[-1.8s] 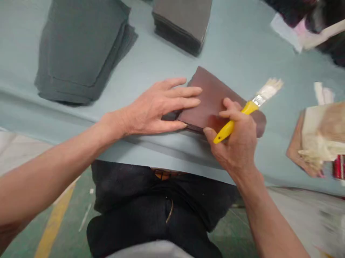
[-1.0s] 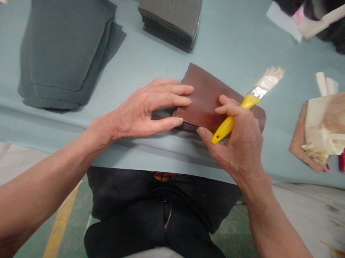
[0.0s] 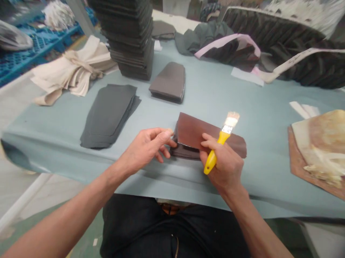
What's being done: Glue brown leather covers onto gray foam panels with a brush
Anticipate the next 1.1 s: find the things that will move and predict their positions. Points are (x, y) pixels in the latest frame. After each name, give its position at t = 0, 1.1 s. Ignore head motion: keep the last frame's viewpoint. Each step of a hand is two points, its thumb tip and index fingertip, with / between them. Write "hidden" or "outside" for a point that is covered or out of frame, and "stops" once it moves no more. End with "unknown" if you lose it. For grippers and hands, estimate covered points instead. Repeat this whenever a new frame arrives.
yellow-handled glue brush: (223, 139) (285, 156)
brown leather cover with gray foam backing: (208, 135) (219, 126)
left hand: (177, 130)/(175, 141) (194, 123)/(201, 120)
right hand: (204, 147)/(201, 145) (230, 152)/(243, 151)

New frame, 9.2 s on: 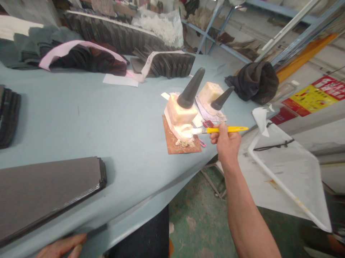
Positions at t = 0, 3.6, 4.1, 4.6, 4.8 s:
yellow-handled glue brush: (215, 130) (127, 163) (37, 168) outside outside
right hand: (221, 119)/(212, 128) (120, 155)/(126, 162) (16, 159)/(49, 162) outside outside

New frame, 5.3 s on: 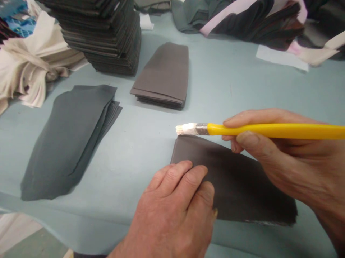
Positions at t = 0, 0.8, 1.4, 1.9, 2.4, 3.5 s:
yellow-handled glue brush: (253, 130) (270, 141) (330, 157) outside outside outside
left hand: (210, 200)/(211, 188) (210, 201)/(212, 187) (204, 198)/(215, 187) (202, 198)/(215, 190) (202, 201)/(216, 188) (199, 197)/(213, 188)
right hand: (227, 132)/(222, 129) (256, 142)/(244, 137) (280, 153)/(273, 148) (315, 164)/(300, 157) outside/(337, 171) (296, 152)/(279, 147)

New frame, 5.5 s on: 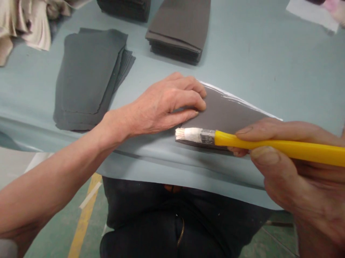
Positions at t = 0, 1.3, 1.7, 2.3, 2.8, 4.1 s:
yellow-handled glue brush: (259, 143) outside outside outside (340, 219) (218, 203)
left hand: (200, 113)/(203, 119) (202, 108)/(200, 107) (206, 110)/(199, 107) (199, 113)/(201, 109) (198, 111)/(200, 106) (192, 111)/(203, 111)
right hand: (243, 143)/(230, 135) (329, 163)/(327, 155) outside unknown

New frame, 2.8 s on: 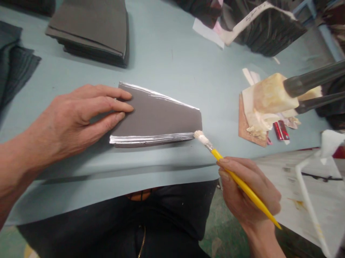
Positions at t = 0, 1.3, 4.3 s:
yellow-handled glue brush: (232, 174) (132, 204) hidden
right hand: (220, 167)/(218, 166) (133, 187)/(112, 190) unknown

